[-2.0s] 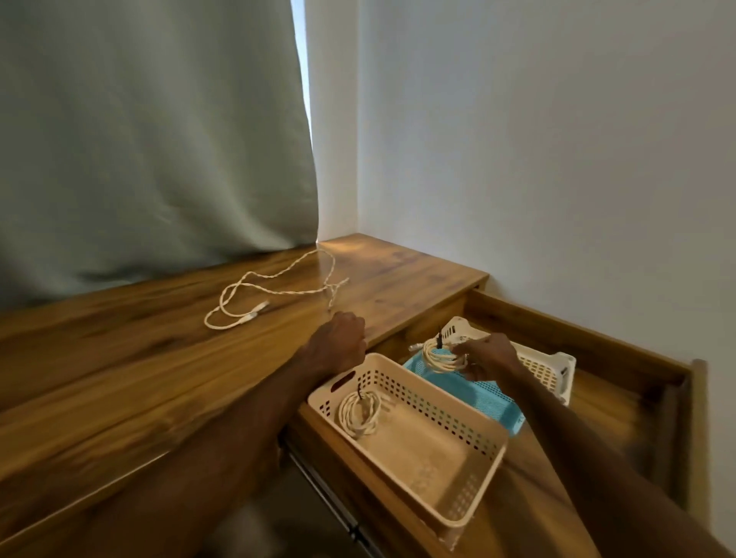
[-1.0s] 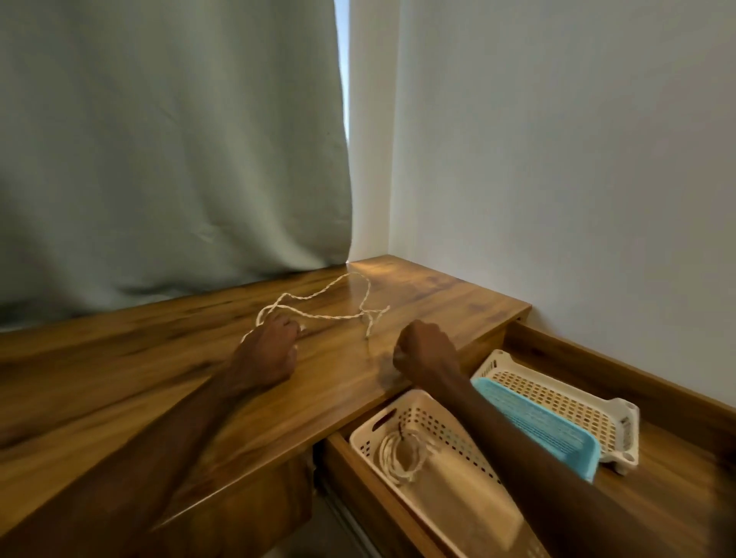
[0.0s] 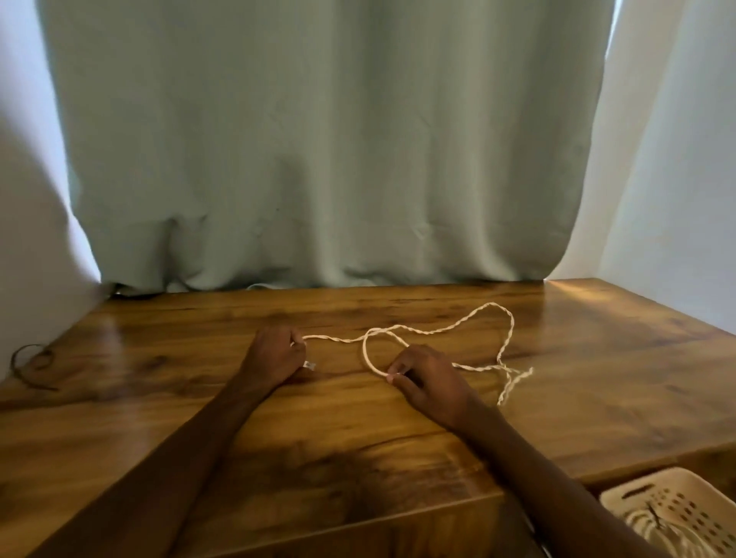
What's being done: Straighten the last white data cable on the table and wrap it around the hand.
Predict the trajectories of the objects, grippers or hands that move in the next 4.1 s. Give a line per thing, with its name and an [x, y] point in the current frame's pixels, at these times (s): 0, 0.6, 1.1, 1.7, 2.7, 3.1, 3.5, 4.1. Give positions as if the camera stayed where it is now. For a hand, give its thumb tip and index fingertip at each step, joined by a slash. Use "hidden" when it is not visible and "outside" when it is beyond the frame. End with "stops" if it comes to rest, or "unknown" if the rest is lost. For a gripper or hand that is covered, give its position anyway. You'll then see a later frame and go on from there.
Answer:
twisted white data cable: [428, 334] [421, 308] [444, 339] [417, 359] [399, 353] [377, 349] [325, 346] [346, 351]
left hand: [299, 342]/[302, 347] [299, 303]/[310, 316] [321, 300]/[328, 303] [299, 334]/[308, 307] [335, 326]/[345, 345] [328, 315]/[340, 307] [291, 308]/[295, 300] [329, 295]/[343, 337]
right hand: [393, 375]/[393, 377] [452, 311]/[466, 294] [332, 317]/[315, 317] [314, 362]/[315, 378] [332, 322]/[323, 332] [315, 359]/[320, 363] [317, 349]/[317, 356] [341, 307]/[332, 302]

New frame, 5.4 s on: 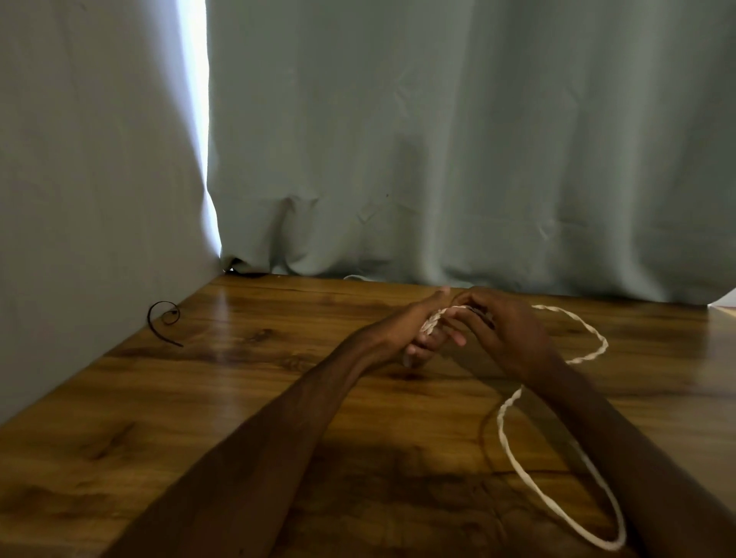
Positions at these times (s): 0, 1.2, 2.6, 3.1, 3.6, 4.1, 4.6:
twisted white data cable: [512, 391] [435, 338] [431, 302] [535, 310] [447, 324] [398, 322] [438, 319]
left hand: [452, 291]/[461, 343] [419, 287]/[426, 306] [348, 282]/[350, 292] [441, 309]/[437, 323] [466, 294]/[465, 332] [395, 274]/[405, 279] [451, 288]/[471, 340]
right hand: [455, 307]/[451, 311] [428, 341]/[426, 345] [475, 365]/[490, 386] [454, 319]/[448, 291] [462, 313]/[449, 310] [418, 341]/[425, 363] [472, 298]/[465, 300]

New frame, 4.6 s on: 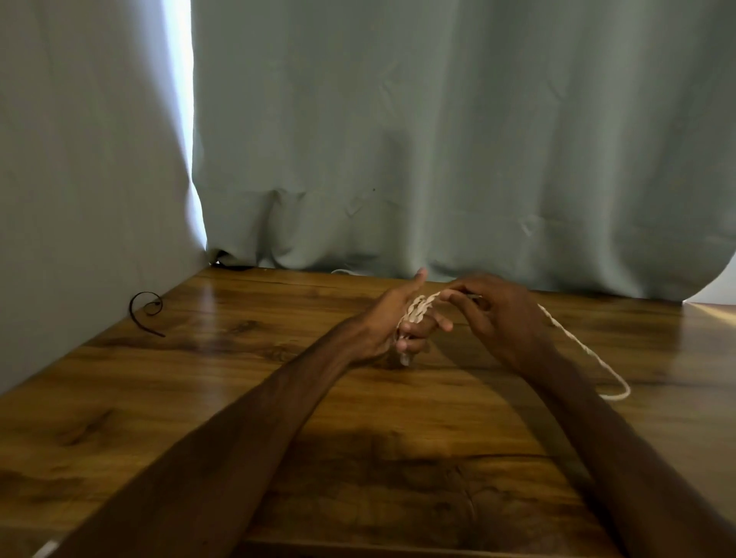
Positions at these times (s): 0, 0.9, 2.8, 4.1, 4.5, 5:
twisted white data cable: [419, 311] [386, 294] [413, 331] [400, 352] [419, 334] [298, 314]
left hand: [432, 280]/[450, 331] [392, 271]/[401, 267] unknown
right hand: [451, 289]/[445, 292] [402, 329]/[400, 354] [408, 339]/[416, 290] [403, 306]/[394, 306] [434, 284]/[427, 313] [313, 266]/[310, 289]

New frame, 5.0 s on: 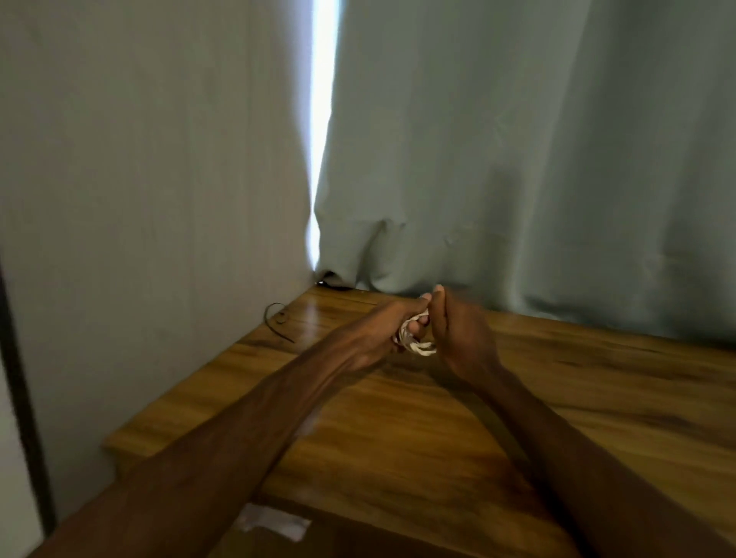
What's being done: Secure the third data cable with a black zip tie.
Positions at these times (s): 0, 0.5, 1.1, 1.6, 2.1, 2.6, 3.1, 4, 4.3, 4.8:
twisted white data cable: [416, 335] [290, 268] [287, 277] [392, 326] [452, 331] [443, 319] [443, 316] [446, 314] [444, 313] [441, 308]
black zip tie: [276, 320] [276, 320] [290, 335] [450, 347] [475, 344] [462, 333] [458, 331] [454, 334] [452, 325] [451, 316]
left hand: [423, 290]/[426, 311] [282, 250]/[285, 264] [279, 256]/[284, 275] [391, 299]/[389, 321] [458, 309]/[461, 333] [440, 295]/[449, 317] [428, 294]/[442, 311] [432, 292]/[435, 304] [431, 289]/[431, 301] [431, 285]/[430, 296]
right hand: [436, 291]/[428, 312] [325, 285]/[318, 290] [294, 322]/[286, 321] [457, 345]/[450, 347] [489, 324]/[472, 334] [449, 335]/[452, 322] [449, 337]/[447, 329] [454, 324]/[454, 325] [442, 341]/[438, 340] [446, 331]/[436, 332]

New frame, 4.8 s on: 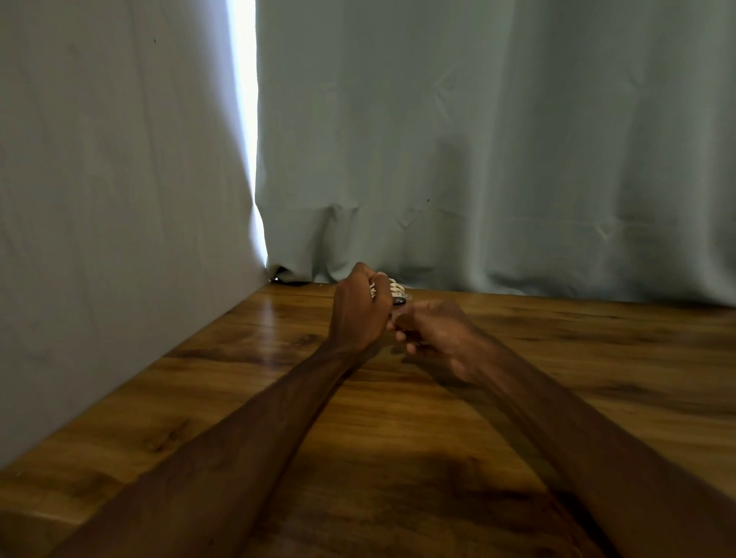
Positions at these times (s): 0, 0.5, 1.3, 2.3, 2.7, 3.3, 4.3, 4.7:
twisted white data cable: [391, 295] [382, 293] [395, 295] [407, 296] [394, 297] hidden [441, 332] [452, 334]
black zip tie: [398, 303] [397, 304] [399, 311] [401, 339] [394, 317] [369, 287] [460, 258] [458, 281]
left hand: [378, 271]/[379, 283] [369, 271]/[369, 282] [388, 271]/[387, 282] [402, 277]/[408, 297] [389, 273]/[392, 294] [380, 289]/[371, 306] [432, 288]/[431, 321] [435, 282]/[439, 310]
right hand: [396, 320]/[386, 321] [425, 286]/[408, 304] [393, 319]/[387, 324] [401, 312]/[402, 315] [391, 329]/[381, 336] [394, 296]/[377, 303] [449, 260]/[441, 280] [451, 307]/[448, 314]

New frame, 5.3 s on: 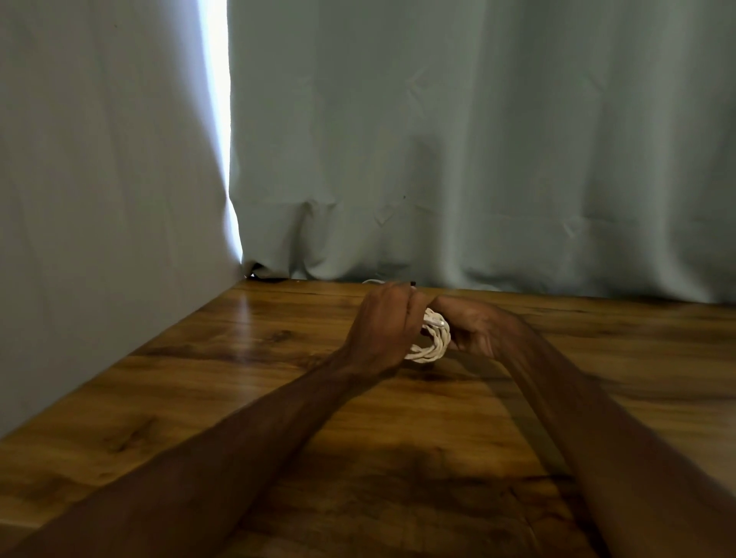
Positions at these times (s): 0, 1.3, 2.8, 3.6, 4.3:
twisted white data cable: [430, 337] [380, 293] [407, 325] stops
black zip tie: [413, 285] [351, 270] [408, 284] [407, 294] [406, 298]
left hand: [415, 296]/[412, 298] [354, 270]/[359, 294] [394, 288]/[400, 305] [391, 301]/[388, 297] [391, 282]/[391, 301]
right hand: [419, 316]/[411, 327] [379, 315]/[367, 327] [412, 277]/[410, 273] [407, 280]/[400, 278] [407, 286]/[398, 283]

